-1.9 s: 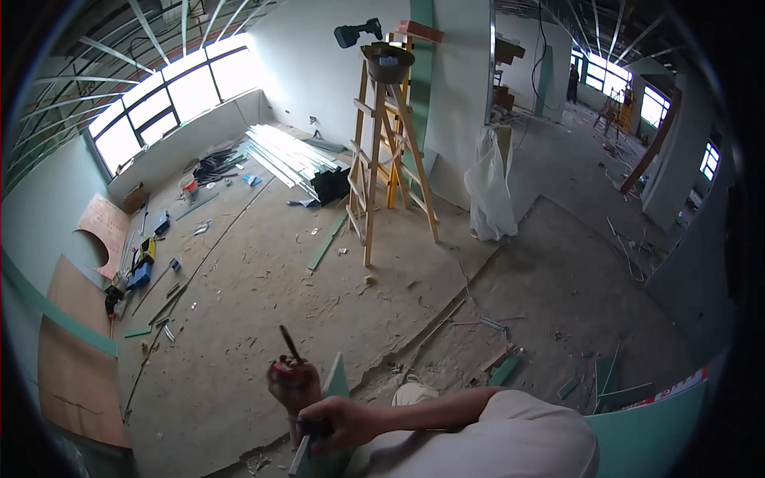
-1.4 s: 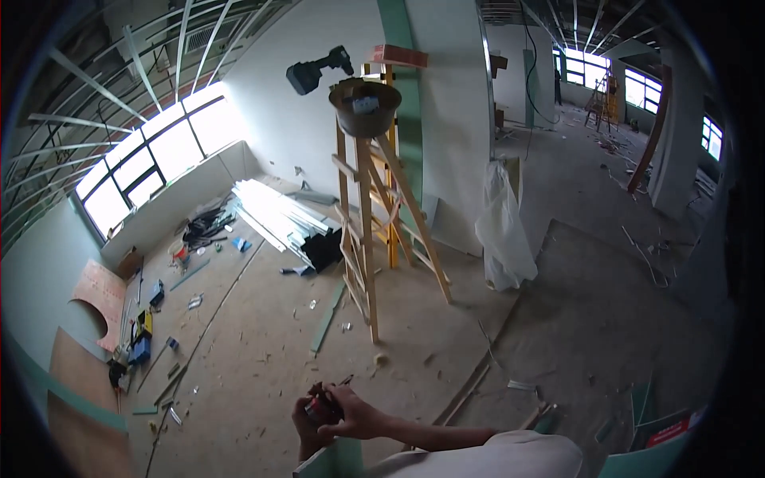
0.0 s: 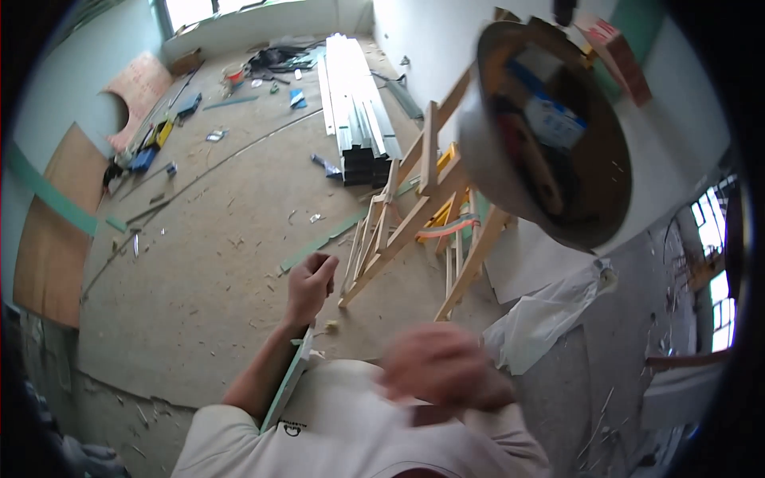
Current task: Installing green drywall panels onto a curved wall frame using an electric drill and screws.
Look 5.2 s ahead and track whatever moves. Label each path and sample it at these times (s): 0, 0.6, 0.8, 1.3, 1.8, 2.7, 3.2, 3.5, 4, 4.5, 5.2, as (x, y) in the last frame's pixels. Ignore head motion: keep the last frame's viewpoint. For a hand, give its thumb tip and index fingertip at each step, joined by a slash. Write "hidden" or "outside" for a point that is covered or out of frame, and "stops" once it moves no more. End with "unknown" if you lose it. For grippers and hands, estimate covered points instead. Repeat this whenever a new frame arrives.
green drywall panel: (290, 376) (212, 191) (225, 130) (325, 107) (371, 118) (446, 87) (530, 86) (571, 105) (575, 66) (587, 78) (551, 91)
left hand: (332, 260)/(336, 266) (267, 169)/(271, 175) (219, 127)/(235, 137) (302, 94)/(301, 93) (377, 93)/(377, 91) (470, 79)/(470, 76) (538, 77)/(539, 74) (563, 82)/(566, 84) (542, 32)/(562, 43) (537, 66)/(538, 68) (538, 59)/(540, 62)
right hand: (403, 419)/(387, 395) (208, 191)/(224, 186) (245, 127)/(259, 124) (402, 94)/(409, 86) (446, 148)/(450, 163) (428, 138)/(437, 151) (430, 136)/(439, 150) (435, 137)/(442, 151) (435, 136)/(441, 151) (385, 131)/(389, 143) outside/(547, 13)

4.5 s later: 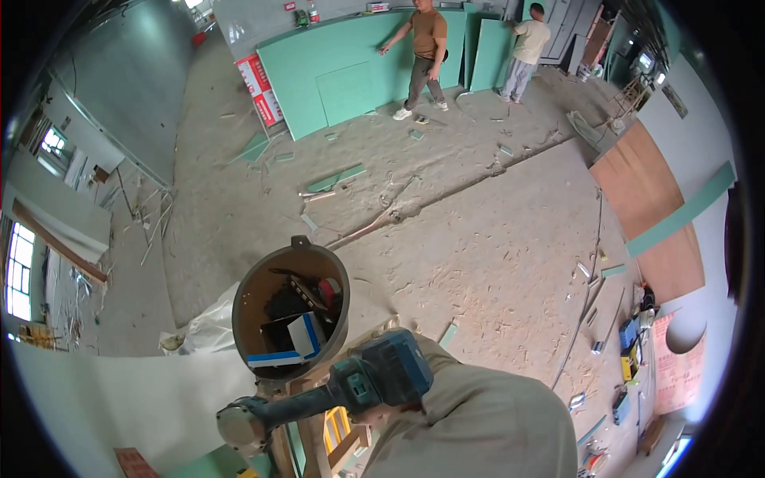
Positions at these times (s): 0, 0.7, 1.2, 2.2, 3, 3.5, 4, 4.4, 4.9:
green drywall panel: (215, 466) (269, 431) (262, 424) (264, 416) (267, 447) (179, 425) (110, 359) (83, 341) (39, 316)
left hand: (275, 477)/outside (277, 472)/(274, 474) (268, 449)/(266, 450) (287, 459)/(284, 457) (291, 468)/(294, 467) (174, 433)/(177, 433) (102, 367)/(102, 368) (66, 348)/(75, 355) unknown
right hand: (412, 403)/(404, 396) (339, 408)/(304, 380) (322, 375)/(309, 362) (318, 366)/(307, 360) (320, 369)/(309, 362) (305, 361)/(295, 358) (321, 368)/(309, 367) (338, 373)/(322, 362) (335, 412)/(309, 379)

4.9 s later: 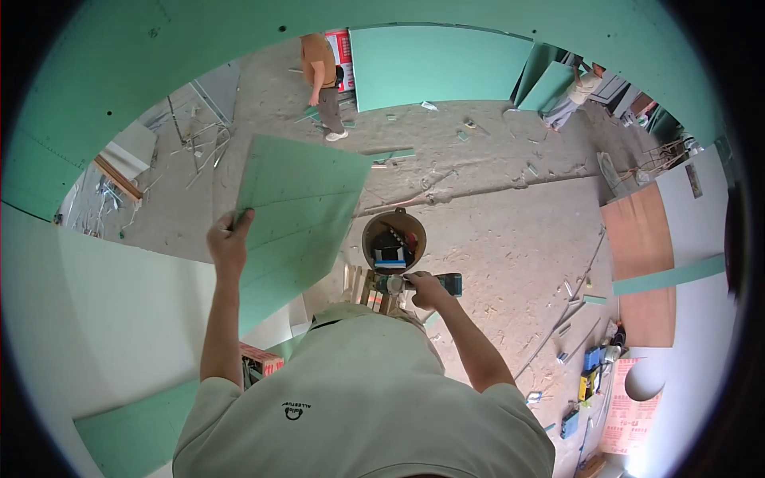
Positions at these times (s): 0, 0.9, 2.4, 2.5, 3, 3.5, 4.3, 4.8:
green drywall panel: (296, 221) (289, 190) (326, 56) (317, 64) (316, 139) (311, 153) (317, 117) (348, 170)
left hand: (249, 214)/(245, 227) (129, 239)/(142, 226) (213, 244)/(215, 220) (210, 233)/(215, 211) (200, 238)/(209, 216) (208, 236)/(218, 211) (197, 238)/(197, 210) (227, 262)/(212, 245)
right hand: (419, 292)/(410, 275) (415, 216)/(422, 195) (559, 154)/(554, 126) (559, 141)/(566, 105) (561, 121)/(587, 75) (572, 131)/(606, 100) (536, 120)/(565, 84) (540, 163)/(550, 139)

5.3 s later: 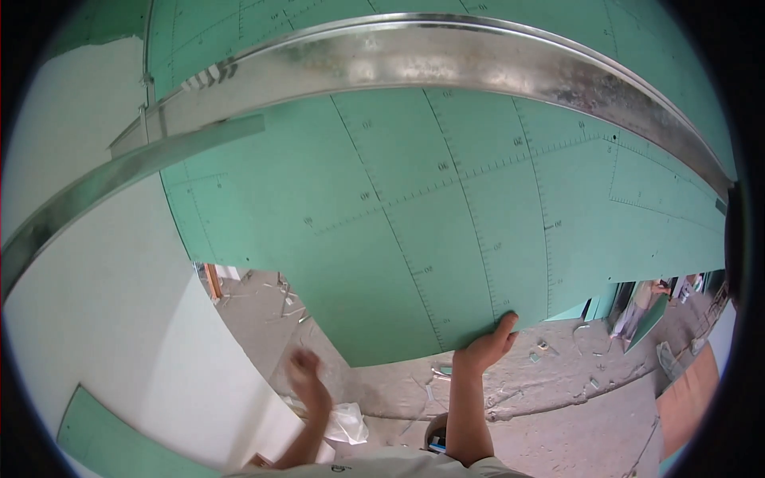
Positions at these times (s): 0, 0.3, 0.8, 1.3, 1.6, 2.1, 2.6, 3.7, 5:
green drywall panel: (424, 209) (423, 201) (425, 211) (420, 235) (437, 231) (448, 267) (459, 254) (447, 308) (430, 290)
left hand: (312, 339)/(307, 327) (359, 336)/(377, 325) (331, 335)/(344, 323) (328, 327)/(346, 317) (355, 363)/(376, 356) (356, 373)/(394, 369) (363, 372)/(380, 365) (346, 351)/(350, 327) (323, 337)/(327, 314)
right hand: (514, 318)/(507, 307) (471, 334)/(466, 320) (533, 347)/(547, 324) (550, 312)/(547, 300) (544, 344)/(536, 354) (524, 381)/(516, 386) (544, 373)/(540, 372) (540, 357)/(560, 325) (525, 338)/(545, 297)

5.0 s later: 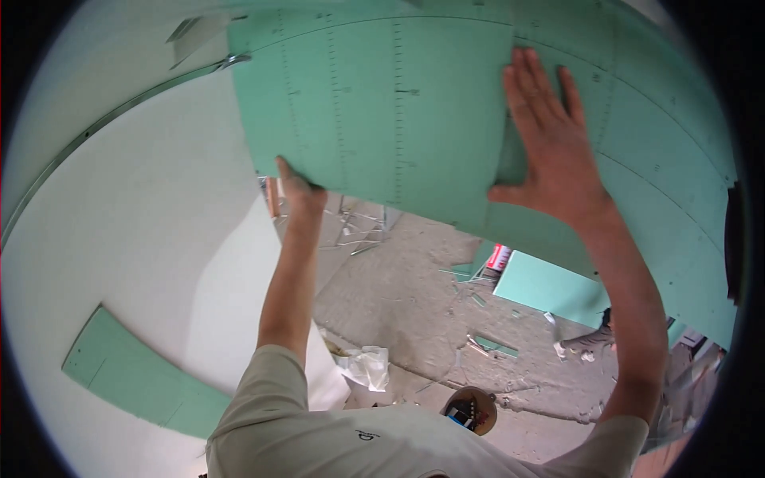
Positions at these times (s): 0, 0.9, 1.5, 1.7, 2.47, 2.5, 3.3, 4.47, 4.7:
green drywall panel: (371, 90) (352, 75) (358, 81) (356, 83) (364, 105) (366, 105) (379, 94) (356, 78) (353, 78)
left hand: (278, 159)/(294, 142) (283, 149)/(301, 134) (293, 156)/(307, 141) (334, 169)/(327, 162) (362, 179)/(345, 175) (363, 179)/(345, 176) (367, 180)/(356, 174) (393, 188)/(384, 179) (390, 190)/(381, 181)
right hand: (498, 179)/(504, 75) (458, 164)/(458, 82) outside unknown

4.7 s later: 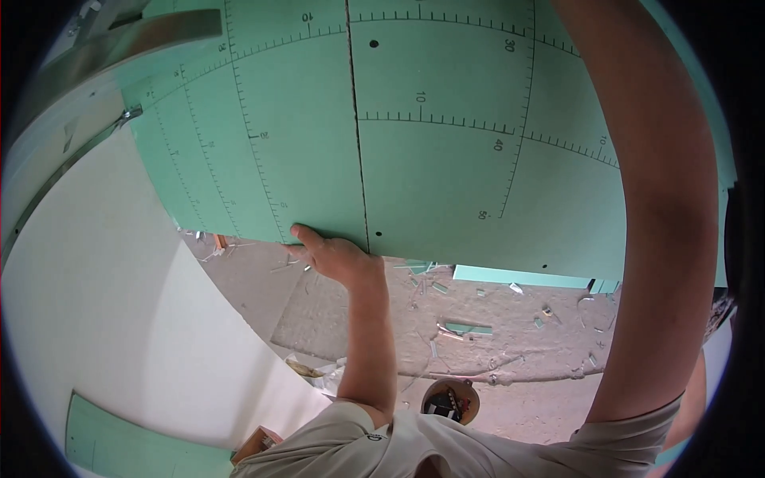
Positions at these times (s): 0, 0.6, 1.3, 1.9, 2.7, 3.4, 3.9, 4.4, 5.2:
green drywall panel: (249, 108) (324, 138) (182, 128) (182, 128) (207, 73) (228, 114) outside outside outside
left hand: (297, 230)/(290, 218) (315, 233)/(292, 218) (293, 322)/(291, 318) (191, 273)/(187, 269) (175, 203)/(192, 182) (313, 224)/(332, 196) (331, 225)/(346, 206) (327, 227)/(345, 214) (324, 231)/(342, 213)

